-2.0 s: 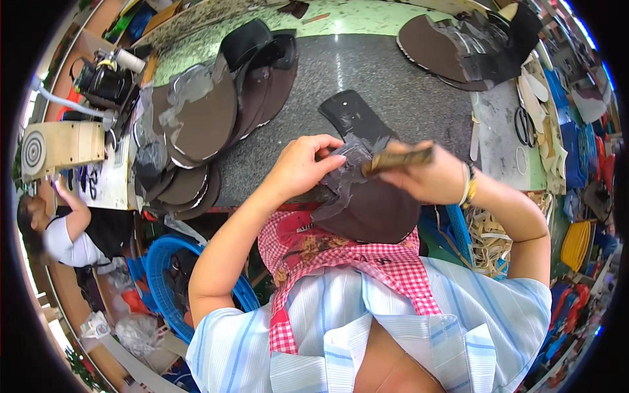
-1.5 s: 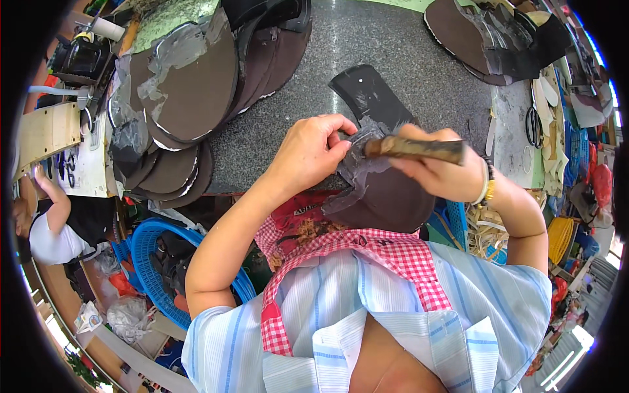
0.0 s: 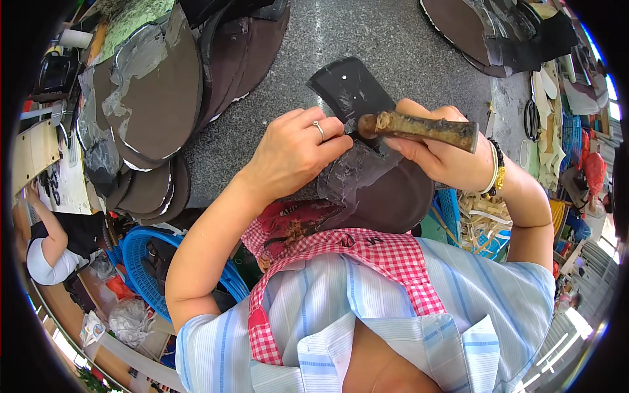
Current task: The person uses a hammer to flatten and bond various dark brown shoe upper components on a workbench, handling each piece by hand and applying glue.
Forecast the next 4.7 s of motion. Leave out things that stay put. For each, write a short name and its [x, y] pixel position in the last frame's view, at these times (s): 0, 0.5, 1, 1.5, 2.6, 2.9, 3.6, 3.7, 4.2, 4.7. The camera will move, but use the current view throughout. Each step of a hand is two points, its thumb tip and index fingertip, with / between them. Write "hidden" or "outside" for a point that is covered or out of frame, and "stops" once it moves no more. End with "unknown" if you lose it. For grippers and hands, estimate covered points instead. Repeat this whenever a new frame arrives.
hammer with wooden handle: [418, 129] [409, 138] [399, 144] [402, 129] [382, 141] [378, 143] [373, 144] [377, 151] [415, 102] [421, 103]
dark brown shoe upper with black strap: [374, 169] [373, 170] [376, 173] [381, 173] [381, 176] [380, 178] [382, 180] [382, 182] [353, 153] [360, 168]
left hand: [335, 148]/[344, 141] [339, 157]/[342, 145] [337, 160]/[339, 146] [338, 167]/[341, 154] [329, 186]/[332, 170] [328, 185]/[329, 171] [328, 191]/[330, 181] [329, 192]/[330, 185] [301, 127]/[303, 121] [338, 124]/[336, 111]
right hand: [392, 152]/[388, 136] [387, 156]/[388, 139] [382, 156]/[387, 135] [380, 146]/[386, 129] [371, 160]/[367, 135] [363, 167]/[360, 146] [365, 169]/[357, 140] [361, 172]/[355, 143] [386, 130]/[388, 109] [401, 125]/[396, 110]

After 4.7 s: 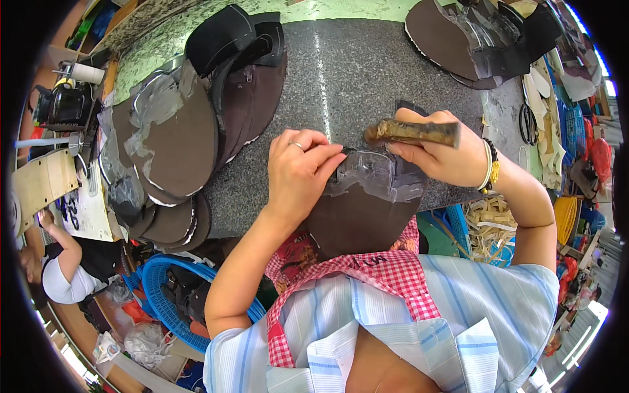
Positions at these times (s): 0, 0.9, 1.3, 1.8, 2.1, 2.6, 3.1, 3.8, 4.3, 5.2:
hammer with wooden handle: [413, 133] [390, 150] [392, 137] [383, 171] [472, 77] [482, 81] [525, 155] [511, 75] [420, 196] [416, 209]
dark brown shoe upper with black strap: [367, 195] [370, 203] [379, 201] [378, 209] [295, 160] [185, 124] stops
dark brown shoe upper with black strap: [472, 42] [472, 42] [472, 42] [472, 42] [472, 42] [445, 41] [468, 90] [507, 156] [376, 210] [373, 214]
left hand: [341, 158]/[338, 147] [341, 173]/[339, 156] [345, 175]/[342, 161] [350, 178]/[342, 163] [248, 159]/[212, 150] [350, 107]/[367, 70] [457, 78]/[476, 50] [474, 155]/[497, 144] [346, 181]/[341, 166] [351, 179]/[354, 171]
right hand: [396, 155]/[390, 142] [379, 162]/[380, 145] [376, 155]/[378, 135] [376, 178]/[374, 155] [448, 74]/[450, 64] [499, 47]/[501, 60] [529, 112]/[530, 121] [501, 81]/[500, 77] [408, 208]/[407, 195] [407, 221]/[407, 197]

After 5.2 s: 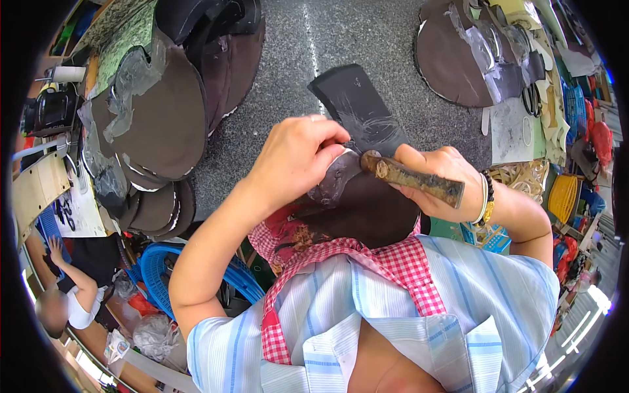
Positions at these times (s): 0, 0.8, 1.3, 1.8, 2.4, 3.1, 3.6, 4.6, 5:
hammer with wooden handle: [413, 178] [413, 140] [405, 159] [396, 161] [382, 159] [372, 159] [361, 181] [387, 87] [382, 96]
dark brown shoe upper with black strap: [366, 185] [362, 180] [363, 184] [364, 184] [366, 185] [367, 187] [366, 200] [366, 169] [364, 173]
left hand: [339, 147]/[342, 139] [324, 159]/[341, 146] [330, 159]/[335, 145] [329, 168]/[334, 150] [325, 179]/[328, 161] [316, 187]/[318, 173] [315, 187]/[313, 180] [326, 137]/[331, 123] [328, 140]/[331, 123]
right hand: [404, 191]/[402, 165] [394, 155]/[387, 140] [392, 170]/[386, 145] [385, 169]/[378, 142] [373, 164]/[367, 146] [366, 170]/[350, 148] [361, 176]/[349, 156] [369, 112]/[357, 97] [364, 123]/[360, 105]

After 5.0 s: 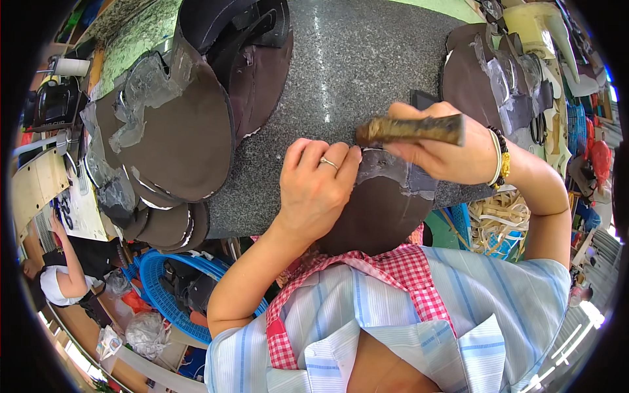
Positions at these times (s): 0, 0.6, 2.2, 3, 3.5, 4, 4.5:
hammer with wooden handle: [410, 131] [402, 138] [518, 63] [418, 179] [418, 201] [410, 221] [476, 178]
dark brown shoe upper with black strap: [379, 196] [385, 196] [178, 131] stops
dark brown shoe upper with black strap: [486, 86] [486, 86] [446, 136] [380, 198] [375, 211] [373, 209] [377, 206]
left hand: [350, 165]/[355, 149] [354, 170]/[348, 155] [452, 120]/[447, 105] [356, 179]/[345, 147] [365, 170]/[360, 148] [350, 202]/[371, 163] [347, 193]/[357, 167]
right hand: [390, 156]/[387, 136] [389, 157]/[383, 140] [510, 64]/[510, 63] [406, 189]/[407, 174] [413, 213]/[414, 193] [416, 223]/[407, 202] [462, 192]/[461, 174]

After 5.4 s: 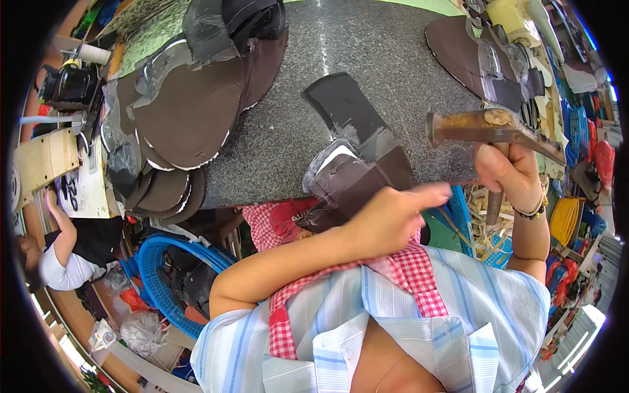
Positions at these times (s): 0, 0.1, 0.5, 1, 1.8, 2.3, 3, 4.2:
hammer with wooden handle: [493, 132] [484, 133] [454, 136] [396, 164] [393, 146] [389, 146] [376, 129] [351, 170]
dark brown shoe upper with black strap: [359, 172] [359, 172] [359, 172] [360, 187] [354, 181] [358, 182] [363, 184] [364, 196]
left hand: [422, 219]/[440, 193] [425, 234]/[444, 218] [424, 237]/[433, 226] [333, 145]/[333, 137] [328, 162]/[337, 150] [329, 167]/[332, 153] [321, 181]/[328, 158] [317, 189]/[315, 183]
right hand: [480, 159]/[460, 134] [467, 160]/[453, 136] [436, 162]/[426, 142] [385, 180]/[382, 162] [380, 161]/[381, 148] [374, 158]/[371, 145] [364, 151]/[365, 136] [348, 173]/[339, 153]

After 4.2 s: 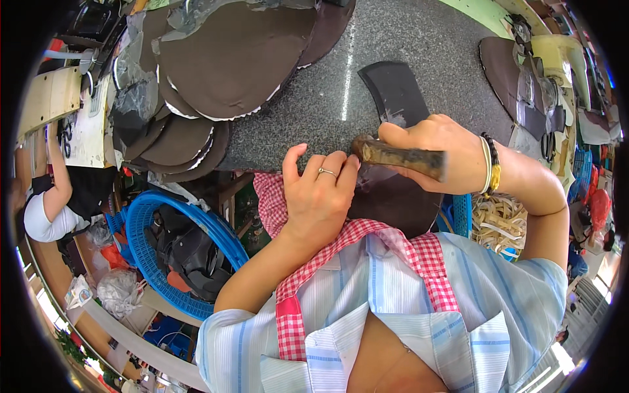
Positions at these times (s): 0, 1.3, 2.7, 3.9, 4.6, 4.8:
hammer with wooden handle: [399, 156] [444, 105] [477, 59] [461, 181] [472, 151] [475, 152]
dark brown shoe upper with black strap: [395, 185] [393, 165] [388, 161] [242, 14] stops
dark brown shoe upper with black strap: [513, 86] [513, 86] [513, 86] [394, 165] [398, 175] [401, 180]
left hand: [352, 168]/[352, 161] [381, 117]/[387, 105] [384, 129]/[382, 98] [390, 135]/[386, 119] [417, 135]/[414, 116] [412, 147]/[418, 136]
right hand: [395, 158]/[390, 136] [430, 114]/[423, 101] [462, 67]/[470, 55] [452, 186]/[456, 169] [455, 158]/[457, 146] [456, 158]/[458, 146]

